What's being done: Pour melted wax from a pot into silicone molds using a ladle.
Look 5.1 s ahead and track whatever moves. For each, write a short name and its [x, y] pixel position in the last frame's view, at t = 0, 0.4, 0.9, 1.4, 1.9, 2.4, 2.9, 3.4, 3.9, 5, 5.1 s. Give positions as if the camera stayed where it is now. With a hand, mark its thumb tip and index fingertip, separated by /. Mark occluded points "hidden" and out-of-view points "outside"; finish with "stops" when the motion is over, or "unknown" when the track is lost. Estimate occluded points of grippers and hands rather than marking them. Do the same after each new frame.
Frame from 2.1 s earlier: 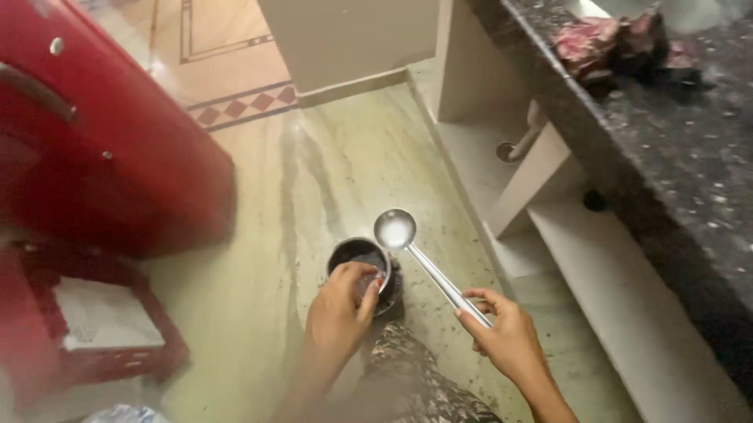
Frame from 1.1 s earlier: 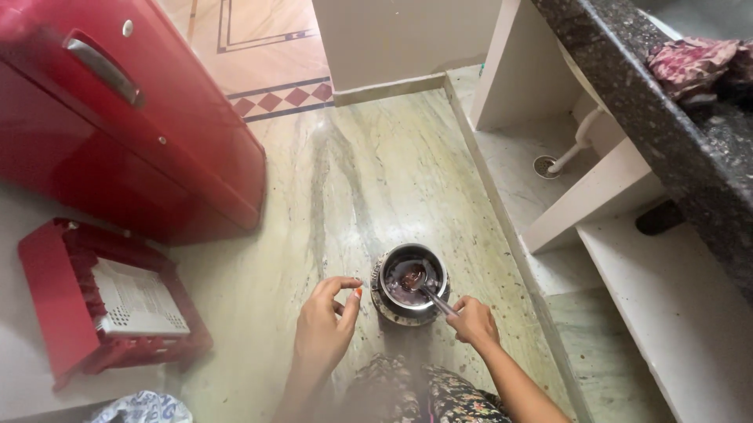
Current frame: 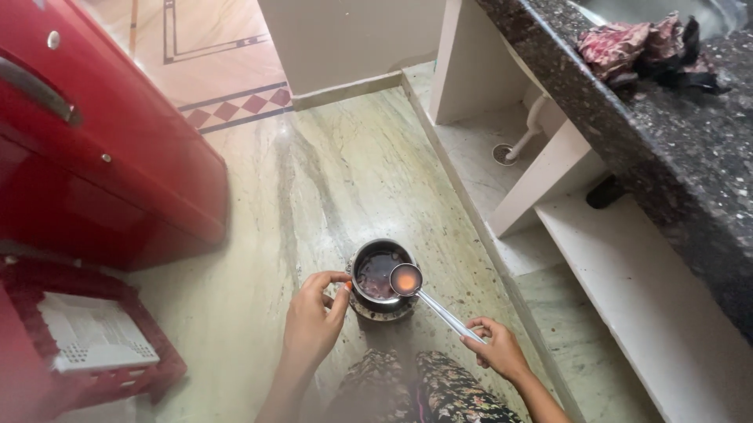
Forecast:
steel ladle: [434, 305] [442, 306] [638, 282] outside outside outside outside outside outside outside outside
left hand: [346, 288]/[347, 278] [359, 282]/[361, 274] [475, 285]/[477, 273] outside outside outside outside outside outside outside outside
right hand: [464, 340]/[467, 330] [468, 345]/[472, 335] [685, 368]/[681, 350] outside outside outside outside outside outside outside outside

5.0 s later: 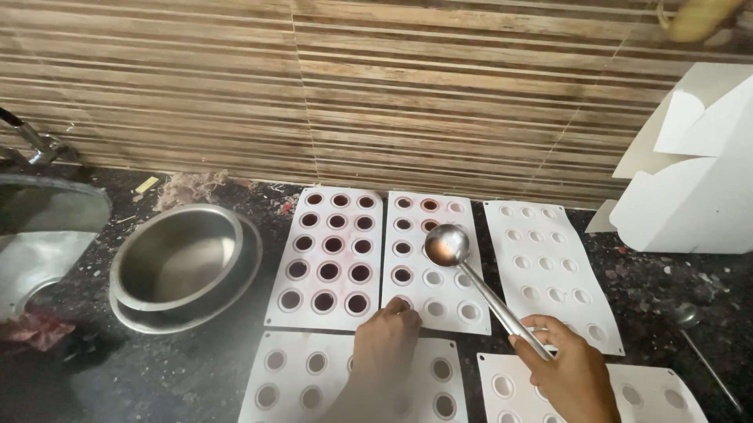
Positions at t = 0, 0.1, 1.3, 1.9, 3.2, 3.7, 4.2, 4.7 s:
steel ladle: [484, 289] [485, 296] [471, 303] [452, 312] outside outside outside outside
left hand: [409, 333]/[411, 331] [410, 334]/[412, 332] [409, 336]/[411, 328] outside unknown
right hand: [513, 339]/[525, 331] [517, 347]/[528, 337] [520, 381]/[525, 354] [485, 369]/[488, 353] outside outside outside outside

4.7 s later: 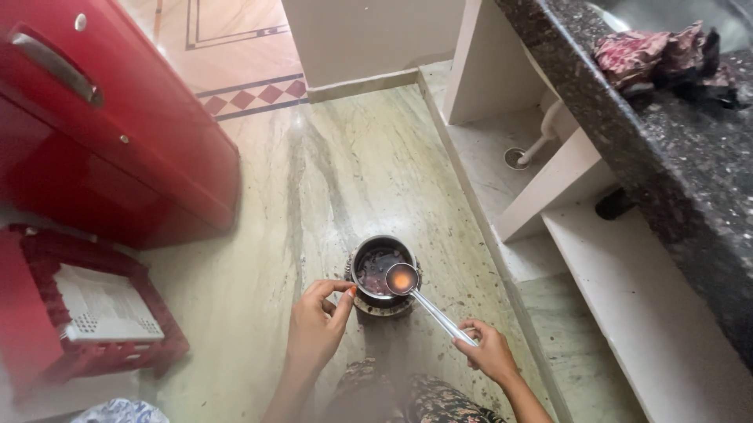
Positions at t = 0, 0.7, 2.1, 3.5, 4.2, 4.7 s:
steel ladle: [428, 305] [510, 315] outside outside outside outside
left hand: [352, 292]/[352, 287] [436, 314]/[434, 304] outside outside outside outside
right hand: [455, 341]/[460, 331] [543, 378]/[547, 360] outside outside outside outside

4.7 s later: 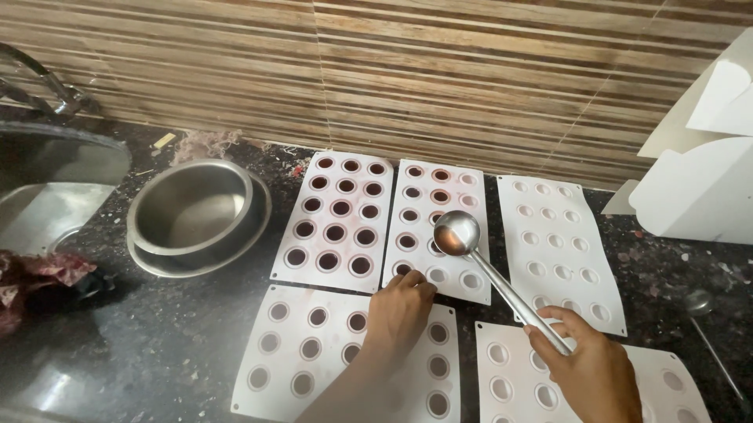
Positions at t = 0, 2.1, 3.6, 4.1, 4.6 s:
steel ladle: [494, 277] hidden hidden outside outside
left hand: [425, 296]/[428, 296] [421, 301]/[427, 294] outside outside outside

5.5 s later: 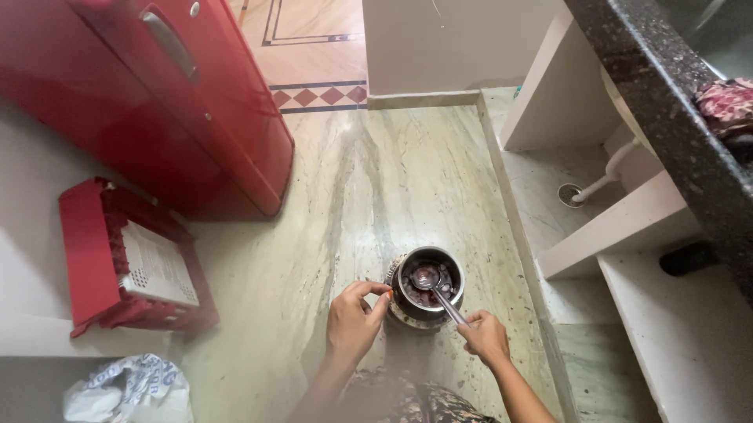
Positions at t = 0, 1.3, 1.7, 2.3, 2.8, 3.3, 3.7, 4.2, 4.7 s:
steel ladle: [442, 301] [485, 324] [634, 330] outside outside outside outside outside outside
left hand: [387, 296]/[387, 290] [436, 278]/[433, 274] [541, 304]/[534, 297] outside outside outside outside outside outside
right hand: [462, 327]/[469, 324] [511, 365]/[514, 360] [680, 410]/[680, 399] outside outside outside outside outside outside

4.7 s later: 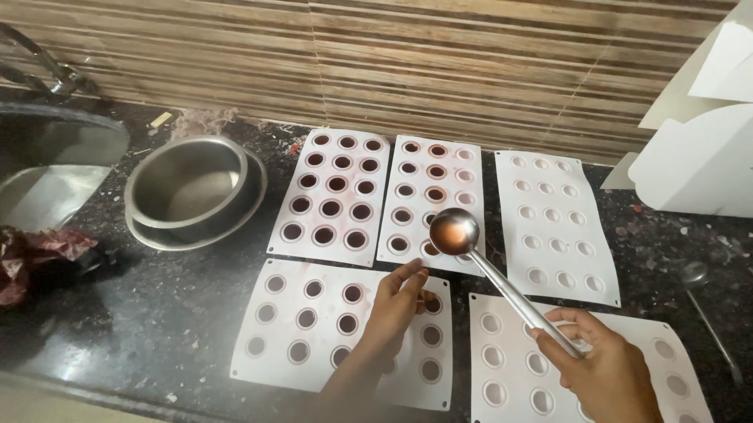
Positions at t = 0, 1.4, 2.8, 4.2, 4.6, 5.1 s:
steel ladle: [494, 276] [490, 276] [520, 282] [379, 338] outside outside
left hand: [422, 273]/[424, 264] [422, 271]/[422, 261] [414, 281]/[419, 270] outside outside outside
right hand: [533, 336]/[548, 331] [533, 341]/[547, 329] [560, 362]/[575, 340] [428, 402]/[436, 379] outside outside

